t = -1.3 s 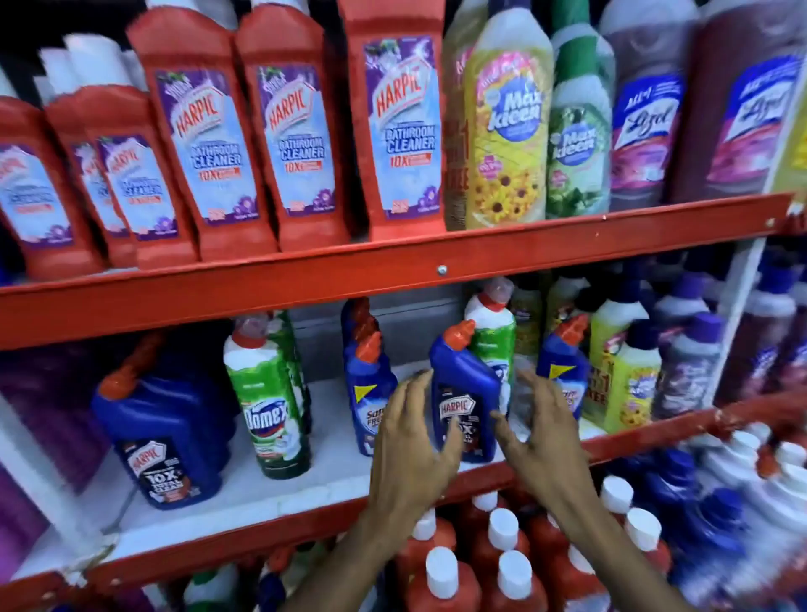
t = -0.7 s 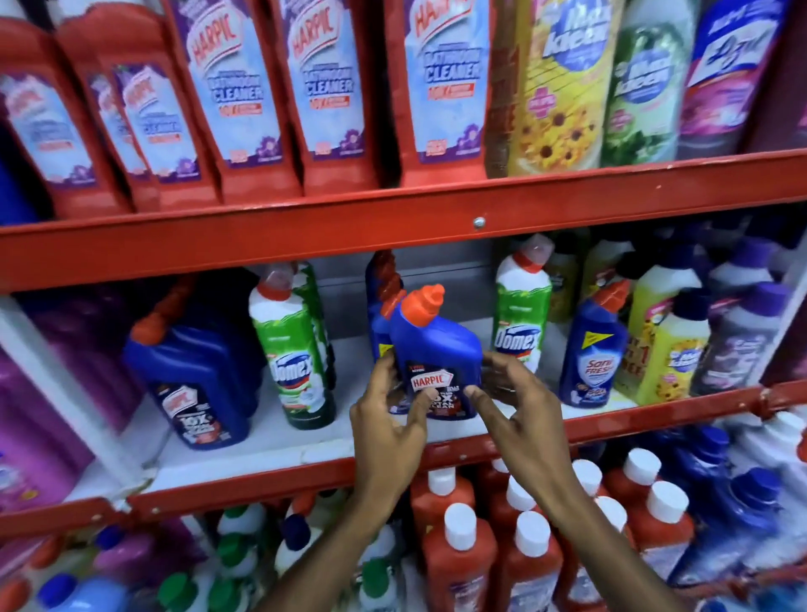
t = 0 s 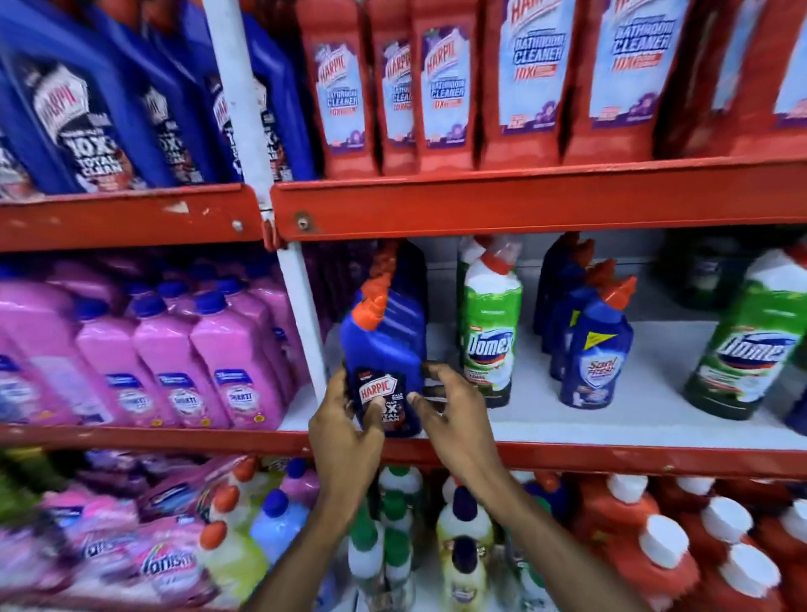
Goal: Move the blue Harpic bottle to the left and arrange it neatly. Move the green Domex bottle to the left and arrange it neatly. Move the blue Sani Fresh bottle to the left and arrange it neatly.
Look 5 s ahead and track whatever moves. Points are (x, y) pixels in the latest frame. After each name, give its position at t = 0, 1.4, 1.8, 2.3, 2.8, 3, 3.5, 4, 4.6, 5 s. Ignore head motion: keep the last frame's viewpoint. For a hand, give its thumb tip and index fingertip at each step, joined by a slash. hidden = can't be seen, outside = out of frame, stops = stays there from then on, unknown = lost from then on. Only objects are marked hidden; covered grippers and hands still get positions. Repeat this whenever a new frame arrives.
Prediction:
blue Harpic bottle: (381, 372) (359, 375) stops
green Domex bottle: (746, 338) (737, 326) (713, 337) (509, 344) (472, 348) stops
blue Sani Fresh bottle: (799, 410) (799, 410) (799, 410) (799, 410) (799, 410) (799, 410) (799, 410) outside (599, 370) (587, 378)
left hand: (380, 404)/(360, 356) (714, 379)/(688, 335) (690, 389)/(671, 344) (504, 393)/(486, 353) (472, 396)/(443, 357) (526, 403)/(503, 353) (740, 431)/(738, 366) (804, 405)/(786, 356) (591, 397)/(573, 352) (585, 404)/(536, 356)
right hand: (415, 393)/(417, 366) (747, 383)/(753, 353) (732, 392)/(738, 358) (531, 391)/(534, 356) (499, 392)/(501, 359) (566, 400)/(580, 348) outside outside (629, 397)/(625, 369) (606, 409)/(622, 362)

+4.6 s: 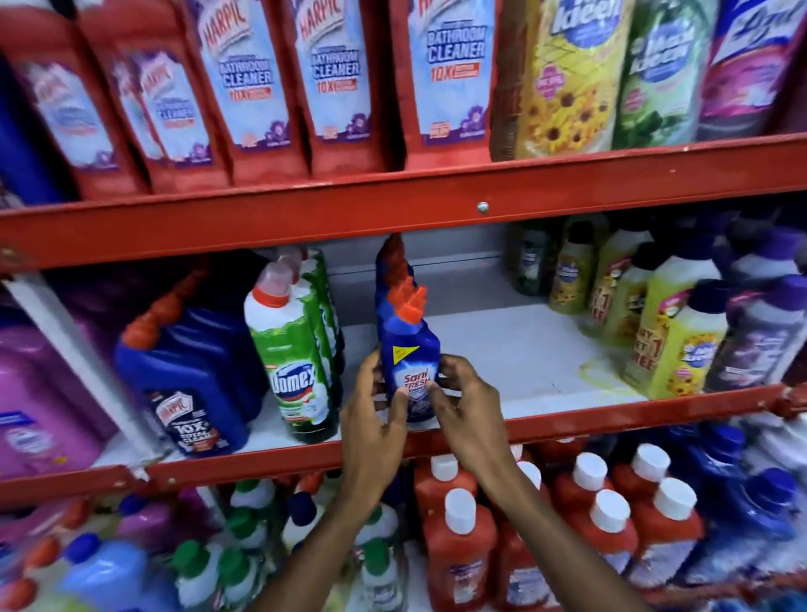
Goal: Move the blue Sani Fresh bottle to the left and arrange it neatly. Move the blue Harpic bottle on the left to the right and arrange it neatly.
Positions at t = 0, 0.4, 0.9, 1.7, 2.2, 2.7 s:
left hand: (401, 388)/(382, 349) (397, 395)/(361, 355) (407, 396)/(377, 354) (299, 409)/(287, 384) (165, 437)/(140, 420) (171, 425)/(151, 392)
right hand: (434, 384)/(432, 358) (422, 397)/(440, 351) (426, 398)/(427, 356) (310, 403)/(313, 375) (259, 426)/(248, 404) (218, 425)/(228, 394)

